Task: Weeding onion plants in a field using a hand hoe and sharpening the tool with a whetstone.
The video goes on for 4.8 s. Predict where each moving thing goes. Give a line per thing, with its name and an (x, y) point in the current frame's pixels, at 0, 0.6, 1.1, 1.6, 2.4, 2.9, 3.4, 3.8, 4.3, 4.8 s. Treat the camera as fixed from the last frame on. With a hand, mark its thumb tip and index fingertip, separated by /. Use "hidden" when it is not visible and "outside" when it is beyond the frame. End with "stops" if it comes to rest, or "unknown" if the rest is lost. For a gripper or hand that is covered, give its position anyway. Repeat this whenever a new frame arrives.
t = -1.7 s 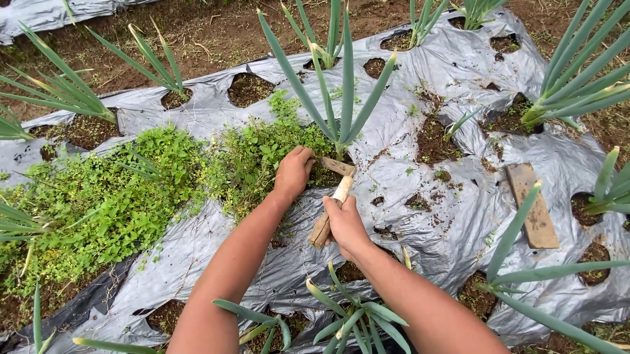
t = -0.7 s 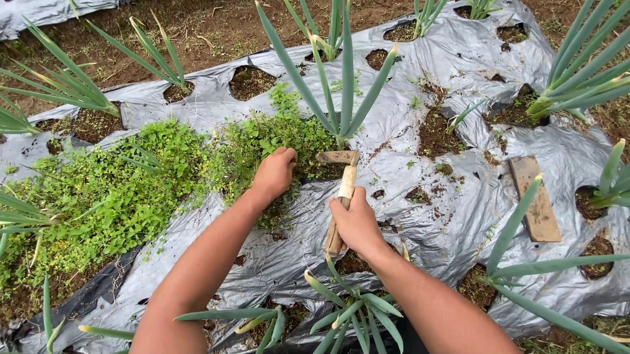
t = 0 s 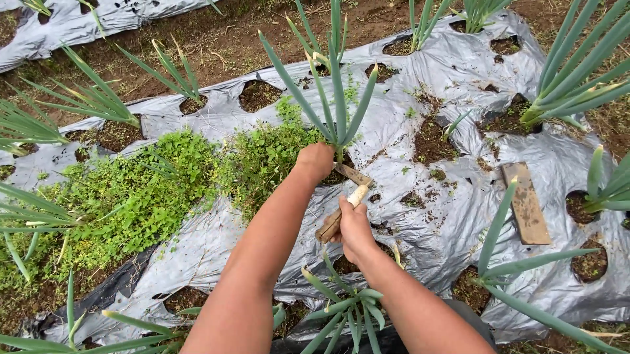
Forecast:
small hand hoe with wooden handle: (353, 200) (343, 202) (351, 202) (347, 198) (345, 203) (356, 196) (356, 199) (361, 191) (361, 190) (362, 186)
left hand: (328, 168)/(326, 162) (322, 171)/(321, 171) (319, 170)/(320, 170) (316, 176)/(311, 173) (317, 181)/(318, 182) (298, 163)/(297, 161) (332, 169)/(331, 154) (328, 157)/(328, 150) (328, 154)/(330, 151) (333, 152)/(338, 146)
right hand: (346, 199)/(345, 206) (330, 205)/(339, 211) (340, 212)/(352, 212) (337, 206)/(342, 210) (337, 220)/(349, 217) (340, 199)/(344, 205) (337, 203)/(349, 207) (344, 194)/(352, 201) (345, 192)/(353, 197) (346, 192)/(354, 195)

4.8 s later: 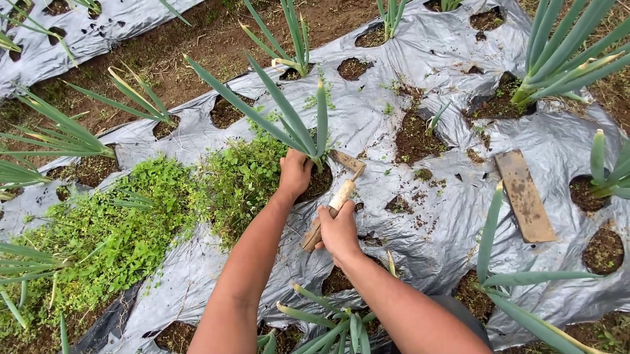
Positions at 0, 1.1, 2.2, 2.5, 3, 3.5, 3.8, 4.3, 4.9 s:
small hand hoe with wooden handle: (340, 197) (333, 193) (356, 201) (336, 218) (328, 221) (311, 211) (307, 208) stops
left hand: (311, 160)/(315, 152) (310, 152)/(312, 145) (296, 161)/(293, 156) (303, 160)/(292, 166) (310, 172)/(312, 161) (302, 164)/(299, 162) (303, 164)/(300, 162) (300, 163)/(297, 164) (296, 165)/(293, 165)
right hand: (321, 207)/(333, 208) (321, 205)/(331, 200) (342, 206)/(353, 208) (318, 224)/(329, 226) (309, 226)/(329, 226) (291, 218)/(309, 212) (288, 214)/(309, 209) (285, 213)/(315, 209) (282, 215)/(311, 208)

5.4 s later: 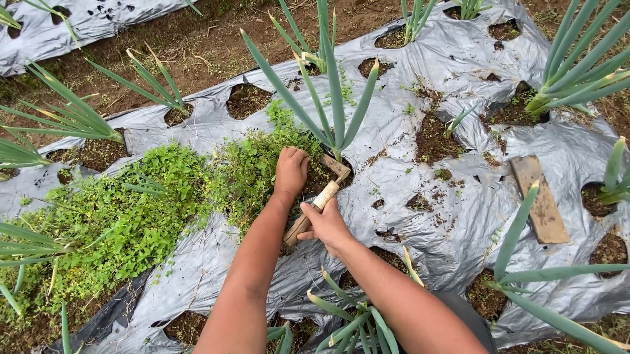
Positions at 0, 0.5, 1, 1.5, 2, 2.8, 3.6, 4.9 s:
small hand hoe with wooden handle: (323, 198) (327, 205) (330, 202) (330, 196) (331, 191) (321, 192) (322, 182) (325, 182)
left hand: (307, 159)/(305, 159) (307, 158)/(303, 157) (302, 165)/(303, 162) (300, 164)/(299, 163) (296, 163)/(297, 160) (297, 157)/(299, 157) (324, 157)/(322, 155) (318, 146)/(314, 143)
right hand: (305, 203)/(327, 200) (307, 213)/(323, 213) (315, 209)/(325, 209) (316, 208)/(324, 208) (320, 203)/(329, 204) (321, 206)/(329, 186) (321, 199)/(330, 177) (310, 200)/(327, 186)

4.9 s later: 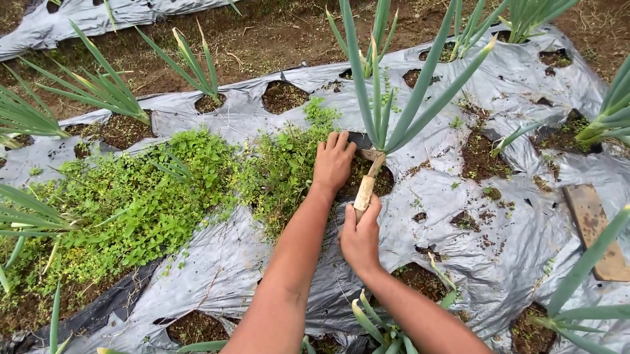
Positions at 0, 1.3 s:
small hand hoe with wooden handle: (365, 191) (353, 199)
right hand: (348, 207)/(366, 196) (333, 204)/(336, 216)

